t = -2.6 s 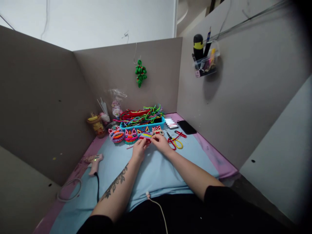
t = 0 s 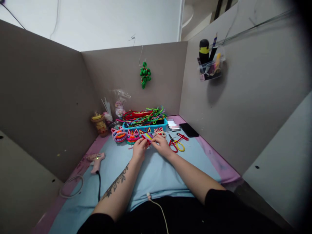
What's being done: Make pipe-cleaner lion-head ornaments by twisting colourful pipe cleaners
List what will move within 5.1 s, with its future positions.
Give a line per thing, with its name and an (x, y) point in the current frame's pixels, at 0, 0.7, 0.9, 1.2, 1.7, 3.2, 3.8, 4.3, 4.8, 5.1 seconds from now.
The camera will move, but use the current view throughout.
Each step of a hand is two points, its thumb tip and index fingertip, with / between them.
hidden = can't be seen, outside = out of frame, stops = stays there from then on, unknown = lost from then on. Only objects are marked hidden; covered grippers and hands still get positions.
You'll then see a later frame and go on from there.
right hand: (152, 142)/(151, 143) (153, 141)/(152, 143) (154, 141)/(152, 142) (153, 140)/(152, 141) (154, 140)/(154, 142) (152, 142)/(151, 141) (154, 141)/(152, 141) (154, 138)/(156, 139) stops

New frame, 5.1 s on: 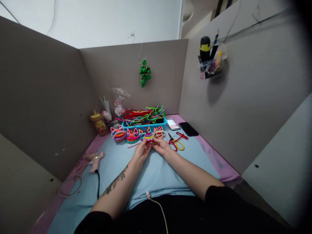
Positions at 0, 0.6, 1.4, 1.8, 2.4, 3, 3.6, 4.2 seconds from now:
right hand: (153, 139)/(156, 136) (153, 138)/(156, 137) (152, 139)/(151, 140) stops

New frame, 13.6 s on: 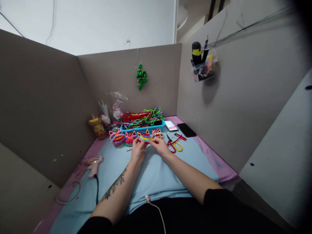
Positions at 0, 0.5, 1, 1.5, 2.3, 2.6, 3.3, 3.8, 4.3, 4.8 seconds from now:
left hand: (144, 139)/(139, 138) (144, 139)/(140, 138) (145, 140)/(140, 139) (144, 140)/(140, 136) (149, 143)/(143, 140) (150, 143)/(144, 140) (138, 140)/(137, 137) (139, 140)/(138, 138) (141, 141)/(141, 137) (142, 140)/(141, 138)
right hand: (150, 142)/(151, 143) (149, 141)/(150, 143) (150, 141)/(154, 143) (152, 137)/(153, 138) (149, 141)/(148, 135) (150, 139)/(149, 134) (149, 141)/(149, 140) (150, 142)/(150, 144) stops

